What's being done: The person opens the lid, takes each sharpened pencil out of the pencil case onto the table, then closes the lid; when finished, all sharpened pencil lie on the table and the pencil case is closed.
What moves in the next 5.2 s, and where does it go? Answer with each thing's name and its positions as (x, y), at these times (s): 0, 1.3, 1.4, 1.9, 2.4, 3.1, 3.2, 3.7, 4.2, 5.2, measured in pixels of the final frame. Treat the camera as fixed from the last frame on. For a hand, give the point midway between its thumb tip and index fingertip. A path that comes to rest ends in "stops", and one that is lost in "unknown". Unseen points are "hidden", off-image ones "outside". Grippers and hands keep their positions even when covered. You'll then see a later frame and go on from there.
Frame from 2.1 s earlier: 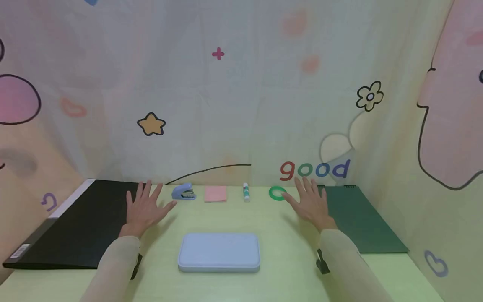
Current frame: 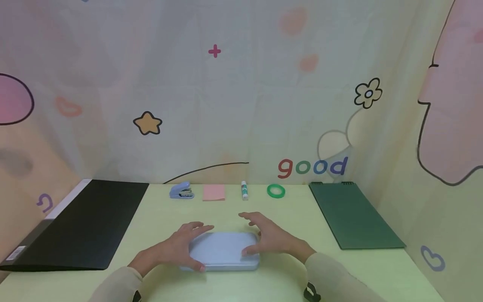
light blue pencil case: (219, 251) (219, 251) (219, 251) (219, 251) (219, 251) (218, 249) (219, 249) (219, 249) (219, 246) (222, 235)
left hand: (215, 239) (217, 247) (217, 247) (217, 246) (218, 246) (216, 245) (213, 244) (204, 237) (197, 232) (206, 237)
right hand: (243, 227) (235, 250) (235, 250) (235, 249) (235, 247) (239, 241) (239, 238) (240, 228) (244, 209) (250, 189)

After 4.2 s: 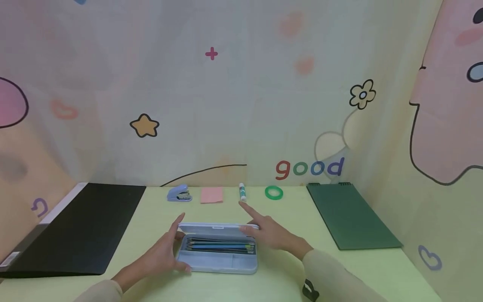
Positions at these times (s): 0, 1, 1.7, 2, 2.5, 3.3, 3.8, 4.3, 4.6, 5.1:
light blue pencil case: (217, 248) (220, 237) stops
left hand: (195, 234) (204, 240) (204, 243) stops
right hand: (242, 210) (248, 190) (246, 191) (243, 186) (222, 219) (222, 238) (221, 239) (219, 239) (219, 238) (228, 234)

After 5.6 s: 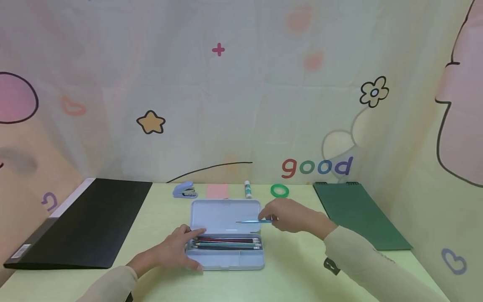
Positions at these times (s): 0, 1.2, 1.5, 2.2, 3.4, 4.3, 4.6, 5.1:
bright blue pencil: (263, 221) (295, 220) stops
right hand: (266, 219) (296, 216) (295, 215) (286, 208) (232, 237) (229, 238) stops

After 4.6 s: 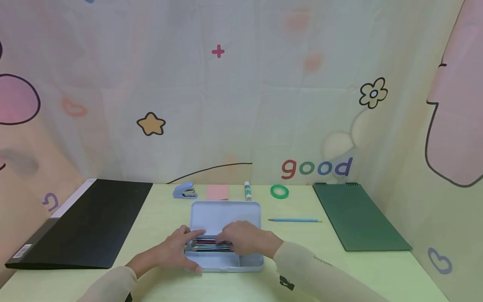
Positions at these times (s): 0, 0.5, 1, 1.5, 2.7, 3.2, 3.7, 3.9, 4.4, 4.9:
teal pencil: (224, 247) (224, 246) (232, 236) (268, 227) (295, 226) stops
right hand: (228, 240) (227, 239) (242, 232) (264, 224) (295, 221) (295, 221) (298, 218) (298, 218) (298, 215) (273, 214)

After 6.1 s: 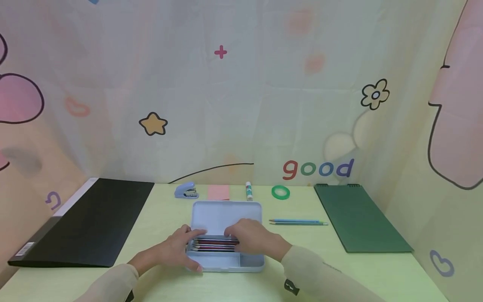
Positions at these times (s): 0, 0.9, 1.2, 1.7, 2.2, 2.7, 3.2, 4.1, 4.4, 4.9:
dark blue striped pencil: (226, 241) (225, 240) (225, 241) (231, 240) (263, 238) (292, 229) (303, 231) (301, 231) stops
right hand: (234, 237) (230, 237) (228, 239) (237, 237) (263, 234) (292, 226) (306, 227) (301, 222) (300, 220) (301, 218)

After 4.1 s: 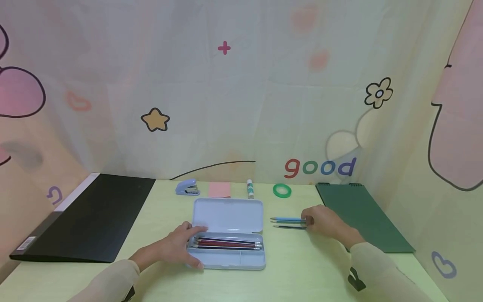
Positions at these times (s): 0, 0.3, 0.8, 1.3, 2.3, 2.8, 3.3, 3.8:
right hand: (303, 220) (301, 218) (302, 215) (294, 212) (232, 232) (229, 236) stops

